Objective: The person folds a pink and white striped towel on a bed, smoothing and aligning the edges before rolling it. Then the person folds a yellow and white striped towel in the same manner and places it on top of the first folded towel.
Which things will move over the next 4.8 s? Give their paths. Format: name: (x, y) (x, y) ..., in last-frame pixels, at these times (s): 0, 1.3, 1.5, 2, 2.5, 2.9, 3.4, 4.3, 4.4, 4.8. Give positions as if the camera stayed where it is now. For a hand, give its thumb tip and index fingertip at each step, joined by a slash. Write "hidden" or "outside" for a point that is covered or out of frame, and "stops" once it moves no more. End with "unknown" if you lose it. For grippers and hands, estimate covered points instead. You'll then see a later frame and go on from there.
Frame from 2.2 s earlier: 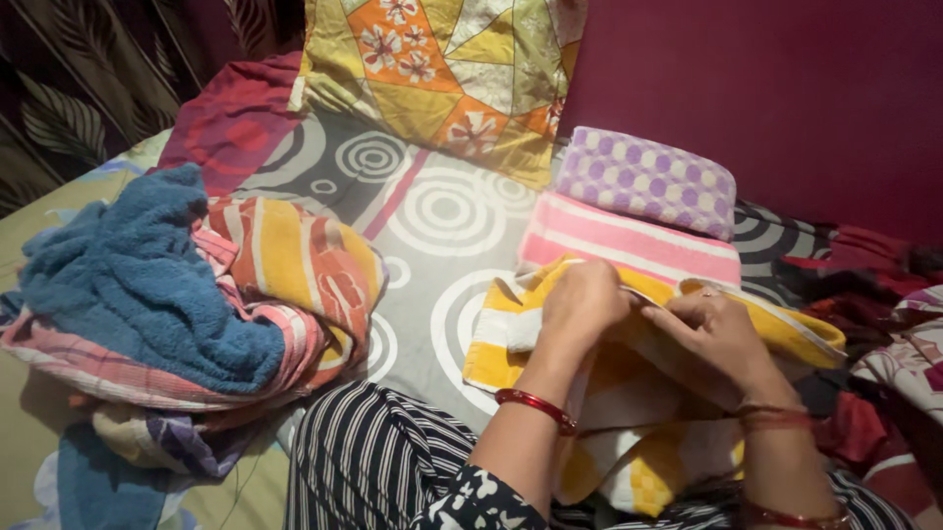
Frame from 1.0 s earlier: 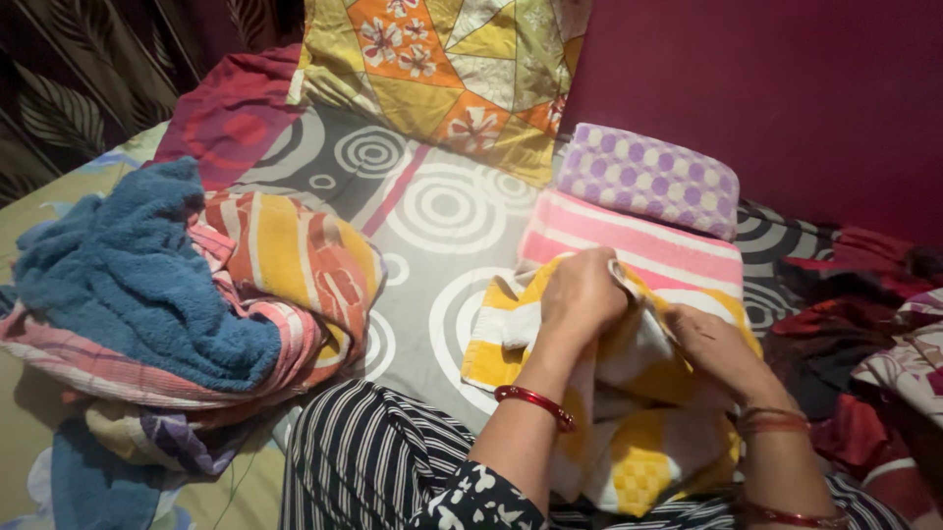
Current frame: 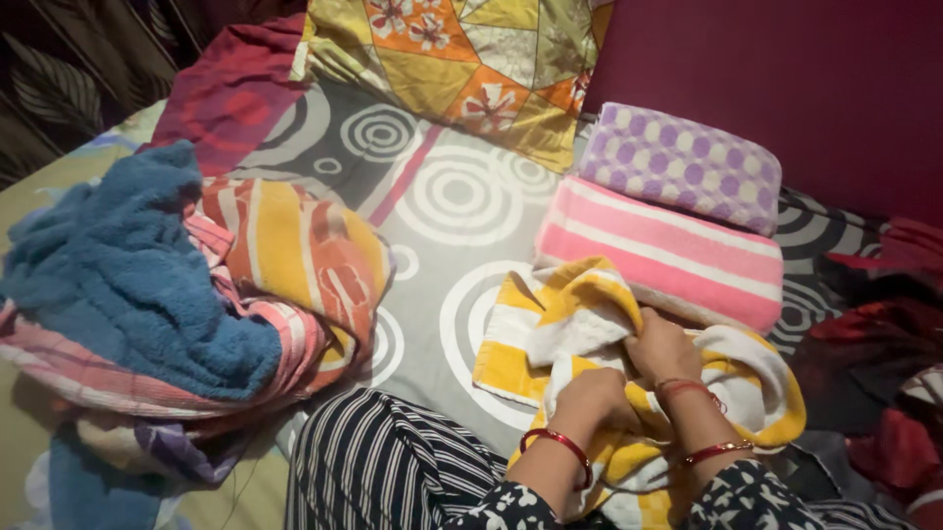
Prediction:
yellow and white striped towel: (631, 380) (716, 386) (685, 370) (661, 318) (643, 287) (661, 342) (659, 329) stops
left hand: (637, 432)/(620, 395) (693, 412)/(684, 396) (620, 320)/(620, 305) (552, 239)/(547, 234) (612, 127)/(539, 124) (676, 325)/(658, 328) (671, 383)/(657, 378) (647, 377)/(641, 355) (643, 378)/(633, 352) (642, 394)/(639, 386)
right hand: (630, 337)/(640, 320) (738, 333)/(728, 325) (744, 359)/(746, 341) (813, 343)/(798, 320) (801, 231)/(851, 204) (682, 365)/(720, 359) (711, 331)/(717, 322) (699, 333)/(713, 333) (680, 369)/(697, 366) (653, 403)/(684, 383)

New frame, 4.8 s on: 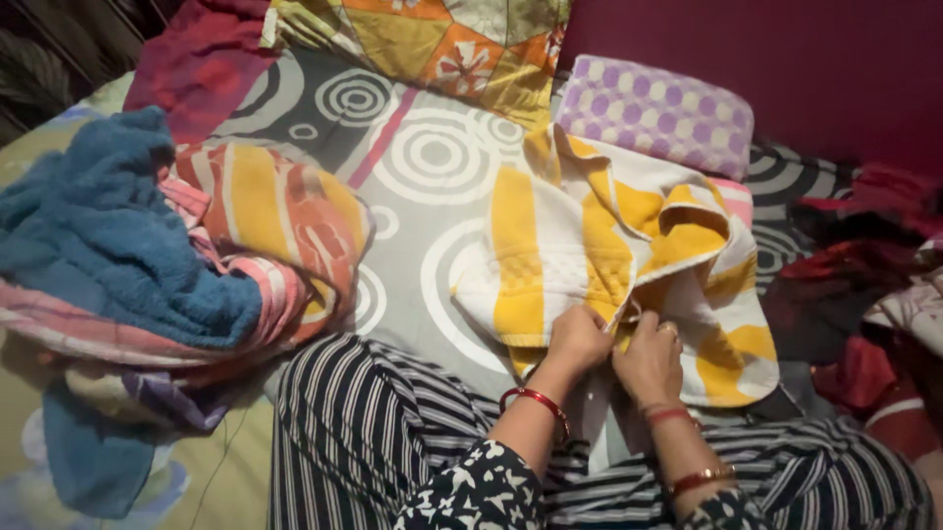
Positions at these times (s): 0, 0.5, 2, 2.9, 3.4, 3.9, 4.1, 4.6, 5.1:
yellow and white striped towel: (619, 268) (602, 260) (594, 268) (600, 247) (666, 202) (581, 329) (586, 334) (571, 342) (576, 343)
left hand: (606, 337)/(603, 329) (607, 311)/(620, 310) (512, 270)/(516, 267) (541, 173)/(549, 157) (513, 16)/outside (484, 234)/(475, 225) (487, 246)/(485, 233) (515, 279)/(518, 249) (529, 281)/(529, 256)
right hand: (617, 344)/(645, 324) (655, 309)/(658, 284) (584, 294)/(585, 286) (690, 176)/(684, 160) (692, 137)/(679, 120) (646, 277)/(639, 283) (662, 269)/(650, 277) (614, 257)/(615, 242) (534, 286)/(545, 269)

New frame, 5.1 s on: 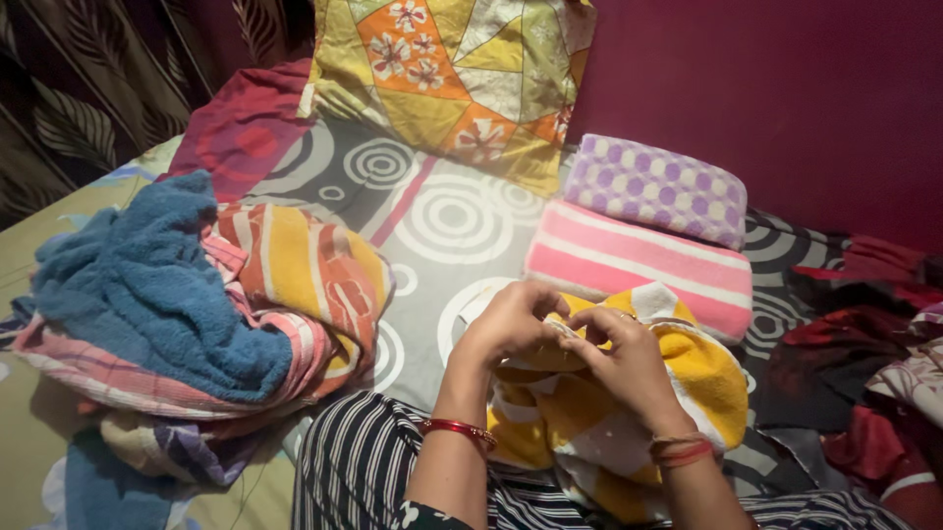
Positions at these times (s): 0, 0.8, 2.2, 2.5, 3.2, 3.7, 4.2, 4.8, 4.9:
left hand: (559, 336)/(558, 312) (540, 315)/(543, 309) (562, 307)/(569, 299) (539, 304)/(549, 292) (539, 299)/(549, 292) (538, 293)/(549, 286) (537, 293)/(550, 284) (517, 322)/(519, 319) (511, 360)/(513, 336)
right hand: (565, 341)/(574, 325) (578, 338)/(586, 325) (628, 340)/(634, 323) (629, 357)/(634, 344) (628, 346)/(638, 338) (611, 349)/(618, 336) (650, 357)/(629, 344) (643, 357)/(652, 352) (635, 365)/(644, 358)

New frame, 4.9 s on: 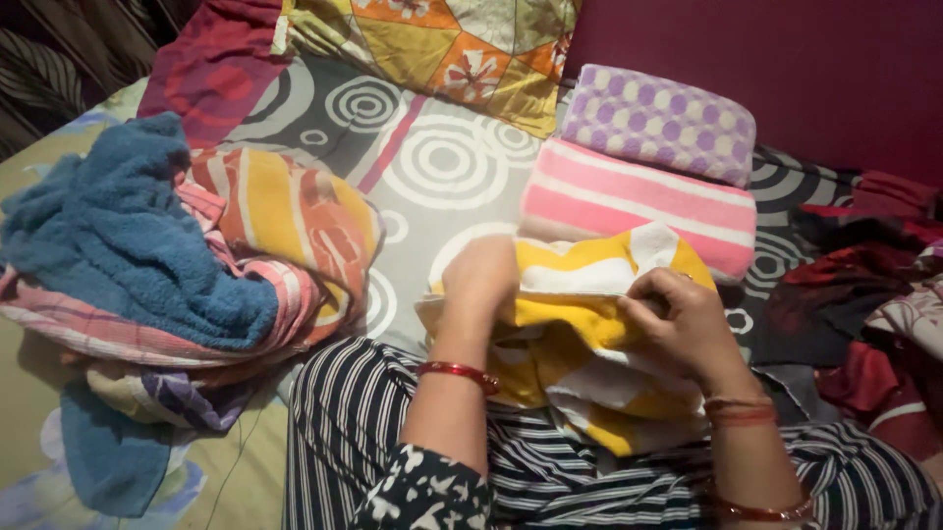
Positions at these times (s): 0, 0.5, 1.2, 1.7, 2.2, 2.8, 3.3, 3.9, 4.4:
yellow and white striped towel: (582, 333) (583, 342) (583, 330) (650, 296) (551, 337) (555, 342) (567, 340) (582, 321) (590, 328)
left hand: (500, 304)/(502, 280) (607, 303)/(604, 286) (563, 253)/(555, 241) (622, 166)/(622, 149) (483, 253)/(483, 252) (585, 288)/(589, 278) (538, 241)/(530, 232) (536, 205)/(527, 200) (578, 241)/(562, 236)
right hand: (628, 304)/(636, 297) (622, 303)/(621, 297) (638, 321)/(642, 313) (762, 230)/(778, 232) (618, 284)/(638, 280) (625, 298)/(625, 282) (738, 287)/(743, 266) (805, 241)/(810, 214) (825, 230)/(814, 230)

